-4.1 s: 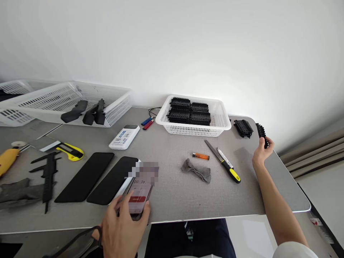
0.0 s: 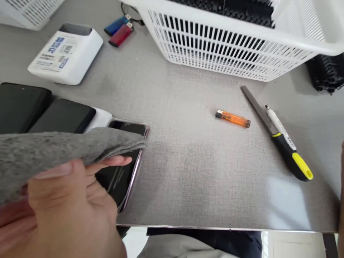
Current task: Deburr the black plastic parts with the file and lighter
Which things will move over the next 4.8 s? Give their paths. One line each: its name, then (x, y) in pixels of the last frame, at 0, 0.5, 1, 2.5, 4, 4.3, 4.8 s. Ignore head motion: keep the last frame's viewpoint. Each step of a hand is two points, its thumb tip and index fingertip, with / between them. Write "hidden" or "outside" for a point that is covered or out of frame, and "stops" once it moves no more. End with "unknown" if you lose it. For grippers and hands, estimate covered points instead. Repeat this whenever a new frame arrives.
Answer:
orange lighter: (233, 118) (233, 118) (233, 118) (233, 118) (226, 117) (224, 114) hidden

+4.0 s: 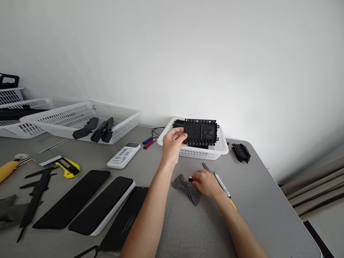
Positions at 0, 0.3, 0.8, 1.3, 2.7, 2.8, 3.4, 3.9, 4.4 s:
black ribbed plastic part: (201, 133) (199, 131) (201, 131) (204, 135) (209, 141) (209, 140) (202, 137) (207, 139) (202, 135)
orange lighter: (195, 180) (195, 178) (221, 145) (228, 140) (199, 152) (201, 152) (219, 143) (202, 151) (207, 148)
left hand: (189, 134)/(185, 130) (187, 134)/(183, 130) (189, 134)/(185, 130) (193, 138)/(190, 134) (196, 144)/(195, 146) (195, 144)/(194, 145) (190, 141)/(187, 141) (193, 143)/(192, 142) (191, 140)/(188, 139)
right hand: (194, 180)/(190, 177) (196, 180)/(192, 179) (219, 140)/(214, 142) (222, 133)/(223, 144) (200, 148)/(199, 153) (202, 147)/(201, 152) (221, 140)/(220, 147) (203, 146)/(202, 153) (202, 140)/(205, 149)

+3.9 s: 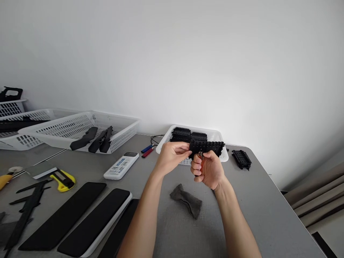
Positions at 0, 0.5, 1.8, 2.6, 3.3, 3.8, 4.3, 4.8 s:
black ribbed plastic part: (207, 148) (202, 143) (199, 150) (203, 147) (201, 148) (202, 146) (194, 138) (203, 145)
orange lighter: (202, 161) (206, 158) (217, 150) (203, 161) (208, 158) (204, 159) (216, 151) (228, 150)
left hand: (193, 152)/(192, 151) (190, 149)/(188, 148) (192, 153)/(193, 146) (194, 154)/(197, 147) (194, 155)/(198, 147) (194, 154)/(197, 147) (192, 147)/(187, 139) (194, 149)/(193, 144)
right hand: (203, 156)/(202, 162) (202, 150)/(205, 158) (208, 146)/(210, 145) (202, 152)/(201, 160) (210, 150)/(208, 156) (205, 148)/(203, 157) (205, 146)/(208, 152) (218, 144)/(217, 148)

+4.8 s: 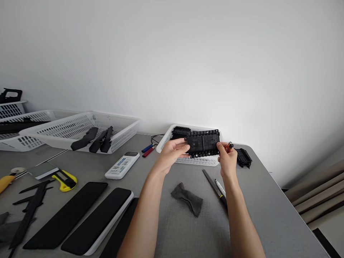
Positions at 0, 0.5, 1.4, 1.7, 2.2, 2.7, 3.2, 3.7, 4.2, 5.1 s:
black ribbed plastic part: (203, 143) (205, 142) (212, 146) (213, 147) (204, 144) (207, 143) (209, 144) (204, 135) (205, 149) (208, 144)
orange lighter: (228, 148) (228, 147) (199, 162) (201, 159) (216, 152) (209, 156) (205, 156) (225, 150) (227, 148) (207, 159)
left hand: (194, 147)/(193, 142) (195, 149)/(194, 143) (195, 153)/(200, 147) (197, 153)/(201, 149) (193, 149)/(191, 143) (195, 150)/(194, 144) (197, 150)/(197, 144) (195, 146)/(192, 139) (198, 148)/(197, 141) (197, 152)/(202, 143)
right hand: (218, 142)/(217, 146) (219, 142)/(218, 146) (199, 154)/(198, 163) (203, 153)/(202, 161) (219, 148)/(218, 154) (211, 150)/(210, 157) (202, 149)/(203, 158) (215, 140)/(222, 150) (215, 141)/(214, 144) (206, 152)/(206, 159)

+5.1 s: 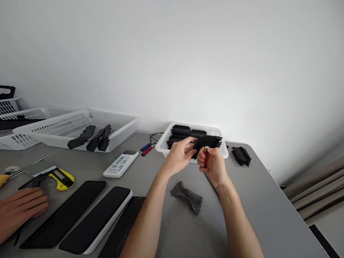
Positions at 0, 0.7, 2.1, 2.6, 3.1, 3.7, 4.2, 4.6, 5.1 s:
black ribbed plastic part: (207, 143) (207, 143) (185, 157) (201, 143) (201, 136) (208, 134) (214, 139) (214, 139) (202, 133)
orange lighter: (206, 158) (211, 152) (216, 152) (233, 149) (230, 149) (210, 158) (206, 159) (206, 158) (212, 154)
left hand: (197, 150)/(202, 141) (198, 151)/(203, 144) (187, 140)/(187, 141) (186, 135)/(191, 142) (191, 140)/(189, 130) (198, 144)/(196, 127) (201, 151)/(203, 132) (200, 151)/(203, 133) (193, 142)/(191, 126)
right hand: (206, 150)/(205, 157) (214, 147)/(212, 153) (205, 148)/(213, 150) (219, 142)/(230, 149) (238, 137)/(230, 145) (212, 139)/(208, 159) (207, 149)/(207, 161) (206, 148)/(207, 160) (215, 145)/(215, 157)

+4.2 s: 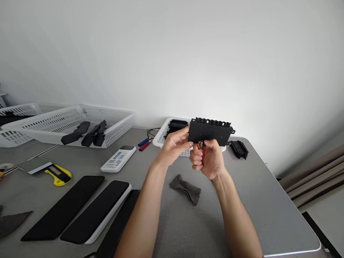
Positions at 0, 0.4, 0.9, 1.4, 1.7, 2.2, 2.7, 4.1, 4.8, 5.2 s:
black ribbed plastic part: (211, 132) (211, 132) (198, 126) (198, 127) (195, 126) (194, 133) (185, 127) (191, 133) (201, 143) (190, 137)
orange lighter: (202, 151) (202, 151) (208, 147) (208, 148) (223, 138) (221, 139) hidden (199, 185) (202, 187) (202, 187)
left hand: (197, 144)/(200, 125) (197, 144)/(199, 127) (189, 135)/(187, 120) (188, 137)/(186, 121) (186, 136)/(183, 121) (190, 135)/(189, 134) (182, 129)/(181, 125) (183, 133)/(182, 130) (187, 137)/(188, 124) (184, 135)/(180, 130)
right hand: (203, 142)/(204, 154) (202, 141)/(203, 153) (211, 138)/(212, 150) (209, 137)/(209, 151) (210, 135)/(217, 142) (208, 135)/(211, 137) unknown

